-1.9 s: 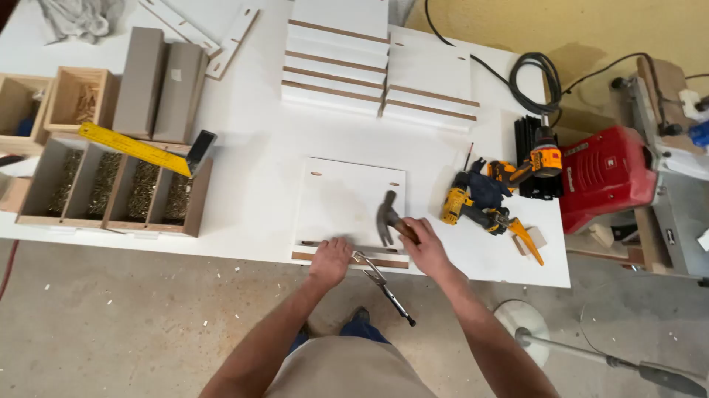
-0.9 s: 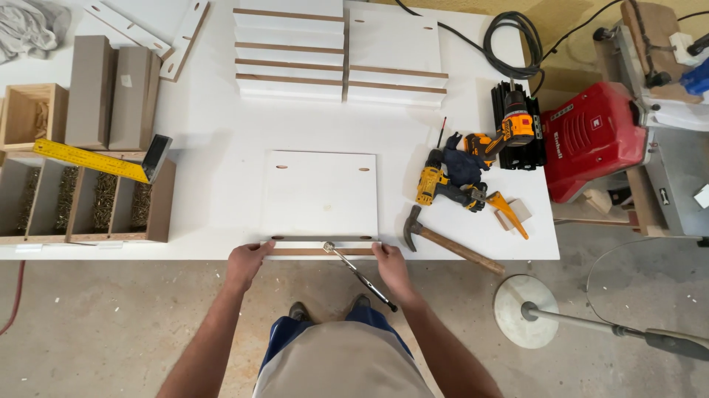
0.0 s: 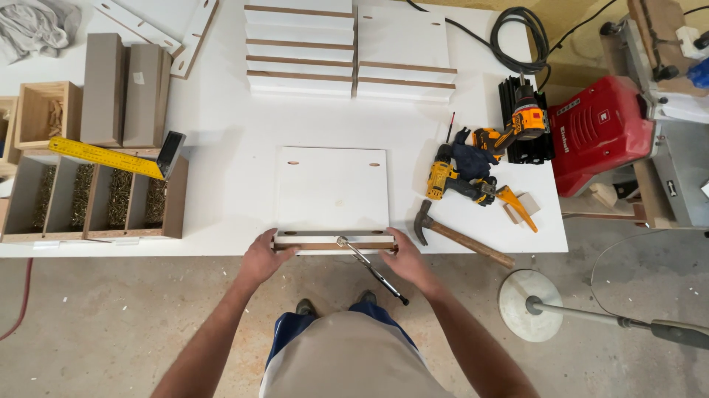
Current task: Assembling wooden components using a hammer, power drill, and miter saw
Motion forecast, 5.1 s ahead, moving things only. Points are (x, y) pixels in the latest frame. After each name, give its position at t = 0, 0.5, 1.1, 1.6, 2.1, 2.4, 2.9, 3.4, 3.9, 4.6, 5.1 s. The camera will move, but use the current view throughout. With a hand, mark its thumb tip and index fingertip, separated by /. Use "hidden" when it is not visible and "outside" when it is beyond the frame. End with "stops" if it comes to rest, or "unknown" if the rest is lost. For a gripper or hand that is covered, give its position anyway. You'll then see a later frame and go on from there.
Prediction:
claw hammer with wooden handle: (460, 239) (460, 239) (460, 239) (460, 239) (460, 239) (460, 239) (460, 239) (455, 230) (315, 188) (277, 201) (275, 203)
left hand: (295, 249)/(274, 232) (284, 250)/(288, 235) (280, 238)/(273, 237) (284, 238)/(277, 242) (286, 236)/(274, 241) (285, 237)/(273, 240) (282, 239)/(272, 235) (334, 246)/(332, 236) (343, 240)/(341, 234) stops
right hand: (380, 252)/(387, 228) (384, 253)/(383, 238) (390, 236)/(393, 240) (384, 234)/(391, 240) (384, 235)/(392, 238) (383, 234)/(393, 237) (384, 236)/(393, 238) (442, 232)/(444, 220) (272, 209)/(285, 201) (251, 229)/(266, 226) (246, 233)/(260, 229)

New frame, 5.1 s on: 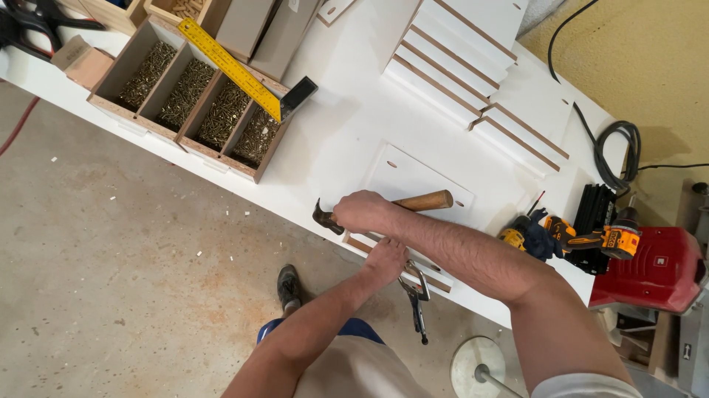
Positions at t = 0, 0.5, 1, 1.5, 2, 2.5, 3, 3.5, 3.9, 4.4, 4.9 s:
claw hammer with wooden handle: (382, 208) (438, 242) (495, 306) (495, 296) stops
left hand: (400, 259)/(401, 252) (399, 265)/(397, 255) (398, 289)/(409, 255) (368, 240)/(348, 235) (371, 241)/(348, 236) (367, 242)/(346, 233) (364, 241)/(346, 232) (363, 241)/(350, 229) (367, 243)/(351, 230) (349, 233)/(352, 227) (349, 227)/(356, 222)
right hand: (339, 221)/(351, 222) (437, 247)/(439, 222) (491, 298)/(495, 285) (453, 283)/(445, 283) (450, 280)/(441, 284) (458, 281)/(452, 284) (456, 281)/(452, 283) (453, 281)/(452, 280) (452, 281)/(451, 279) (451, 281)/(450, 279) (528, 293)/(524, 290)

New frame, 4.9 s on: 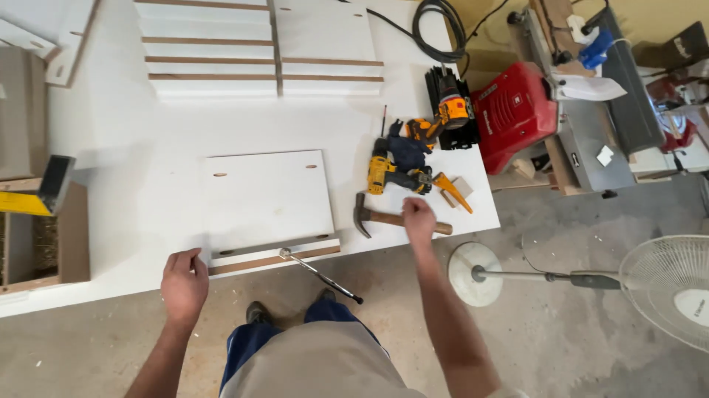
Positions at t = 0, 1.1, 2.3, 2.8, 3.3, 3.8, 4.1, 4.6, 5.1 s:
orange plastic scraper: (452, 191) (180, 255) hidden hidden (235, 207) (413, 214) (422, 198) (431, 197) (435, 199)
left hand: (192, 260)/(196, 251) (283, 250)/(283, 245) (274, 253)/(278, 243) (252, 261)/(254, 242) (202, 258)/(204, 241) (189, 283)/(189, 281) (212, 254)/(203, 262) stops
right hand: (408, 202)/(407, 201) (187, 244)/(197, 243) (184, 256)/(196, 257) (193, 252)/(202, 256) (249, 216)/(250, 203) (415, 223)/(421, 218) (427, 205)/(426, 195) (437, 202)/(437, 189) (443, 210)/(451, 196)

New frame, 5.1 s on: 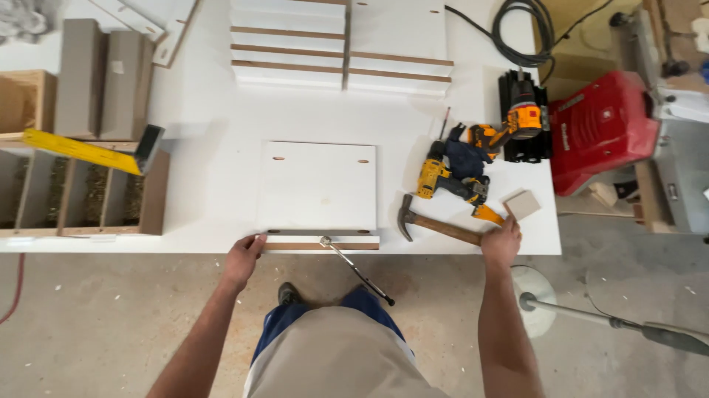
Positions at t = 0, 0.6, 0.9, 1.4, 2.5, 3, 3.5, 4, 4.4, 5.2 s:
orange plastic scraper: (491, 216) (419, 198) (219, 208) (224, 230) (239, 233) (238, 234) (232, 195) (233, 194) (185, 214) (411, 217)
left hand: (265, 234)/(259, 238) (260, 231)/(259, 235) (256, 234)/(248, 244) (251, 235)/(240, 238) (253, 238)/(242, 239) (252, 238)/(245, 240) (252, 239)/(243, 241) (254, 239)/(245, 240) (253, 237)/(251, 236) (258, 232)/(252, 234)
right hand: (498, 229)/(509, 215) (428, 208)/(426, 195) (234, 207)/(242, 203) (235, 221)/(247, 218) (247, 223)/(254, 218) (247, 227)/(248, 218) (249, 224)/(252, 219) (251, 224)/(254, 219) (201, 215)/(221, 207) (422, 230)/(429, 220)

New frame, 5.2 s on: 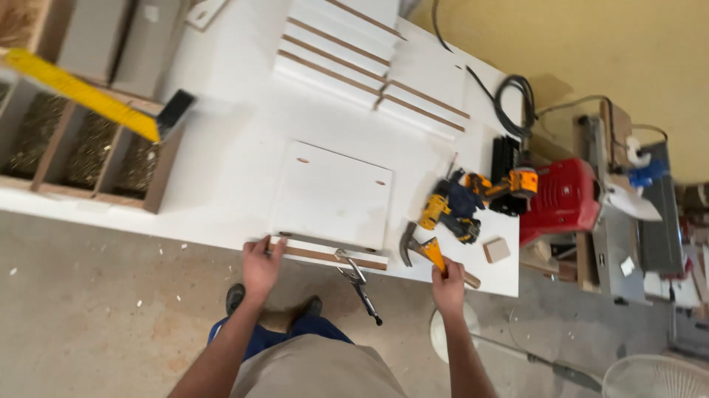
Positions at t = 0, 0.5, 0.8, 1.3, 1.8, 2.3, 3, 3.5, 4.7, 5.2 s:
orange plastic scraper: (433, 254) (468, 254) (481, 261) stops
yellow DeWalt cordless drill: (435, 209) (435, 209) (435, 209) (435, 209) (435, 209) (435, 209) (445, 210) (457, 236) (373, 291) (433, 310)
small screw: hidden hidden hidden hidden hidden hidden hidden hidden (260, 178) (367, 224)
left hand: (282, 241)/(268, 240) (285, 238)/(274, 245) (300, 240)/(274, 245) (291, 243)/(270, 245) (298, 260)/(288, 225) (281, 258)/(286, 237) (153, 243)/(147, 242) (99, 145)/(101, 143) (254, 180)/(255, 168) (365, 222)/(362, 219)
right hand: (437, 267)/(443, 259) (471, 263)/(474, 253) (398, 276)/(397, 266) (383, 256)/(379, 262) (379, 270)/(387, 247) (371, 274)/(375, 256) (448, 226)/(458, 202) (425, 233)/(426, 245) (348, 300)/(352, 282) (425, 316)/(412, 306)

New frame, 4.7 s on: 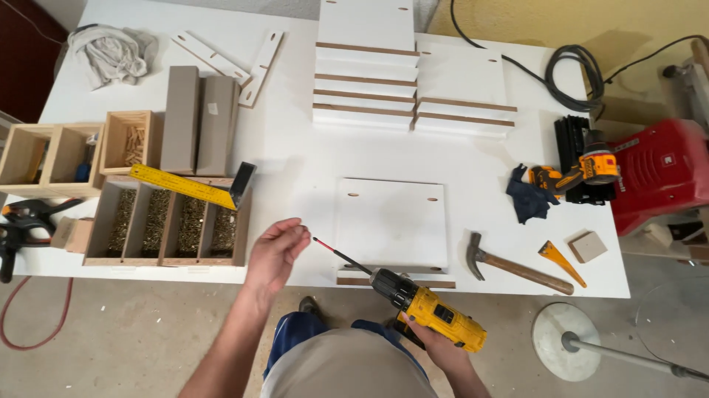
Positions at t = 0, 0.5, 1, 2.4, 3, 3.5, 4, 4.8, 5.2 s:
yellow DeWalt cordless drill: (436, 314) (512, 327) (557, 324) (423, 228) (418, 232) (421, 226) (423, 234) stops
small screw: (304, 229) (407, 253) (409, 261) (396, 268) hidden hidden hidden hidden hidden
left hand: (298, 232)/(297, 221) (405, 252)/(402, 249) (400, 261)/(407, 257) (388, 269)/(396, 265) (385, 276)/(385, 269) stops
right hand: (412, 326)/(411, 307) (501, 335)/(482, 326) (519, 329)/(529, 355) (428, 254)/(440, 259) (428, 257)/(439, 267) (426, 242)/(441, 251) (428, 247)/(443, 253) (430, 242)/(439, 246) (430, 245)/(436, 245)

